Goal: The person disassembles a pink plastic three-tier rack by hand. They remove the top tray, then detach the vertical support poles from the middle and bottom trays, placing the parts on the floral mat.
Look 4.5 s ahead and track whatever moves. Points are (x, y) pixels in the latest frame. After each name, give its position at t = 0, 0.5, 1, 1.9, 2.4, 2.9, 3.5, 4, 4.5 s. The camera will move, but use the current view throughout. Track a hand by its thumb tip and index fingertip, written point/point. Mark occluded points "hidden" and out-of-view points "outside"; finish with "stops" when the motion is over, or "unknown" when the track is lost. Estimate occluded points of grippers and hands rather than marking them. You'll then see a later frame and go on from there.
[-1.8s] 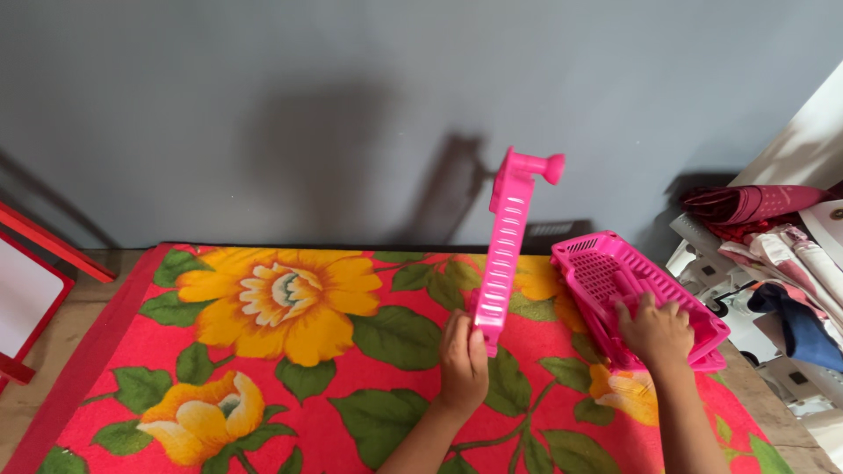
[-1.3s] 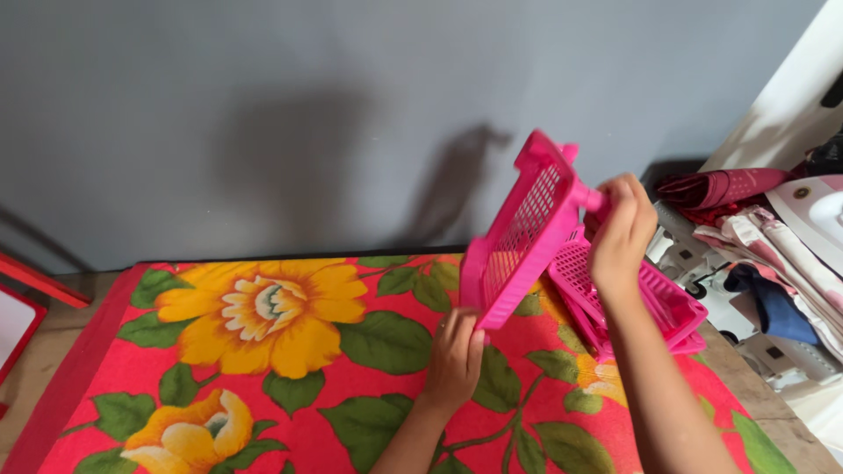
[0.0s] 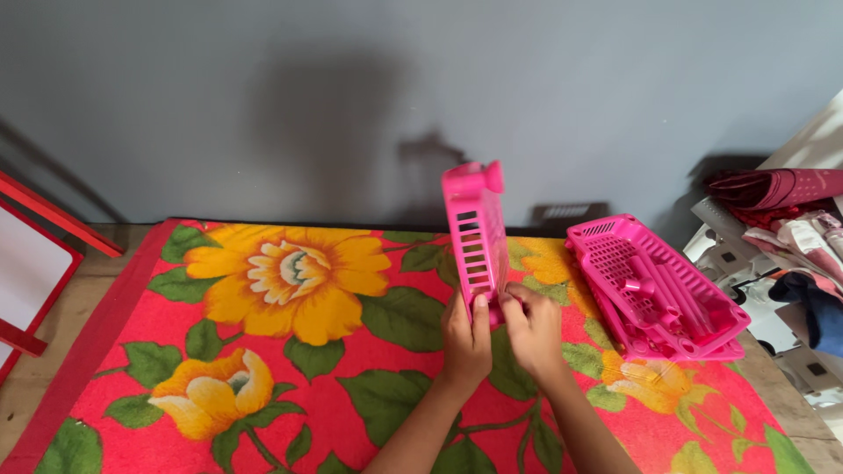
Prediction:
pink perforated plastic tray: (477, 245) (490, 242) (468, 240) (504, 245) (477, 222) (463, 237) (517, 236) (470, 234) (462, 217)
pink plastic rack foot: (507, 309) (518, 313) (508, 324) (504, 318) (503, 314) (496, 309) (513, 327) (497, 315) (505, 317)
pink plastic rack foot: (489, 176) (511, 177) (506, 182) (515, 173) (520, 178) (481, 163) (522, 176) (494, 179) (534, 194)
right hand: (508, 298)/(506, 304) (515, 298)/(516, 301) (508, 299)/(502, 311) (514, 314)/(520, 307) (510, 298)/(503, 302) (503, 297)/(504, 303) (503, 312)/(512, 311) (506, 297)/(504, 303) (502, 299)/(495, 316)

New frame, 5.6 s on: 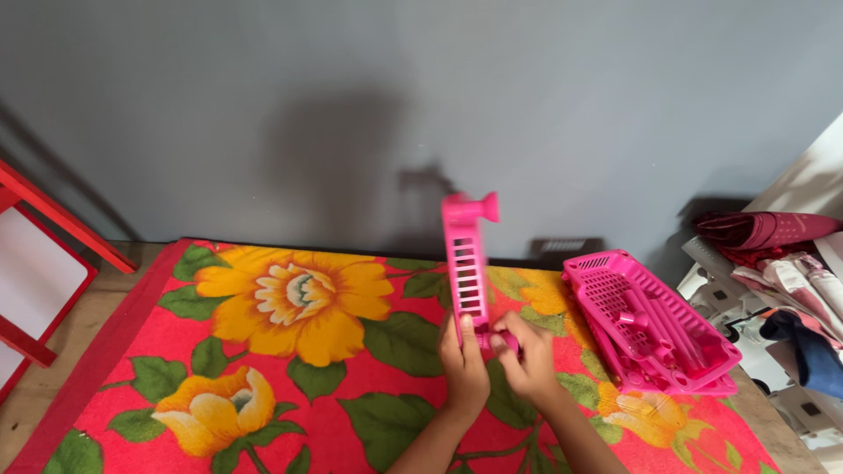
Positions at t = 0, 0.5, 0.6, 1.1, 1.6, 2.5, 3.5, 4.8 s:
pink perforated plastic tray: (465, 270) (471, 267) (465, 263) (480, 254) (496, 241) (475, 231) (497, 233) (473, 234)
pink plastic rack foot: (504, 341) (507, 343) (523, 337) (585, 320) (640, 305) stops
pink plastic rack foot: (485, 208) (487, 205) (481, 204) (509, 216) (577, 261) (496, 331) (515, 342) (498, 335)
left hand: (469, 316)/(482, 318) (466, 313)/(480, 315) (467, 315)/(477, 310) (482, 324)/(491, 320) (500, 336)/(493, 328) (479, 315)/(479, 302) (484, 322)/(491, 314) (475, 314)/(483, 316)
right hand: (502, 331)/(504, 331) (503, 333)/(507, 338) (516, 325)/(514, 329) (608, 304)/(629, 295) (610, 216)/(559, 248) (508, 314)/(499, 319) (513, 328)/(516, 333) (514, 309)/(507, 325)

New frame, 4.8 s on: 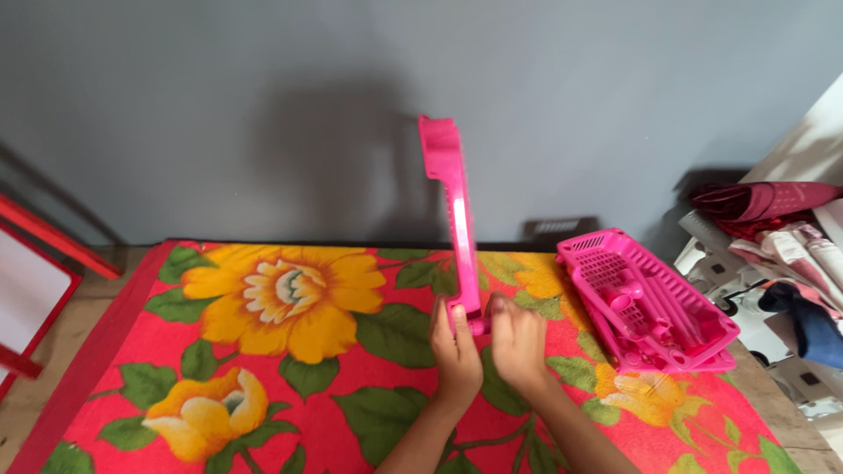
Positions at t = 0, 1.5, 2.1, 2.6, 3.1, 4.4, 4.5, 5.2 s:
pink perforated plastic tray: (456, 224) (477, 235) (529, 288) (530, 248) (545, 263) (504, 260) (501, 263) (477, 264)
pink plastic rack foot: (486, 325) hidden hidden hidden hidden (601, 274) (575, 283) (513, 306)
left hand: (460, 306)/(469, 307) (455, 303)/(470, 294) (413, 286)/(446, 289) (467, 290)/(453, 269) (500, 336)/(515, 327) (503, 330)/(481, 326) (503, 329)/(481, 325) (501, 327)/(459, 277)
right hand: (501, 298)/(495, 315) (598, 282)/(623, 277) (607, 276)/(603, 266) (598, 286)/(594, 264) (650, 282)/(588, 260) (595, 288)/(618, 268) (573, 299)/(596, 274) (510, 324)/(522, 292)

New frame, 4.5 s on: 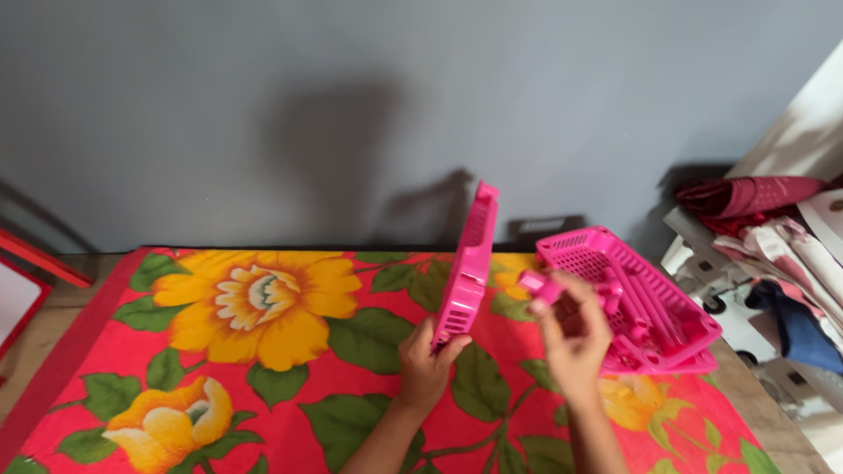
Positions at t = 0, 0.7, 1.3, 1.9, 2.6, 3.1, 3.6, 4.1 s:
pink perforated plastic tray: (468, 267) (438, 269) (433, 268) (435, 268) (428, 270) stops
pink plastic rack foot: (540, 287) (474, 314) (462, 313) (467, 319) (462, 323) (475, 323) (467, 326) (475, 319)
left hand: (470, 336)/(448, 332) (465, 335)/(418, 283) (460, 333)/(421, 286) (465, 335)/(430, 291) (464, 339)/(430, 294) (472, 342)/(446, 299) stops
right hand: (539, 304)/(561, 277) (472, 332)/(482, 298) (465, 332)/(468, 295) (468, 311)/(470, 299) (466, 318)/(471, 309) (483, 297)/(482, 310) (467, 301)/(473, 306) (470, 288)/(476, 310)

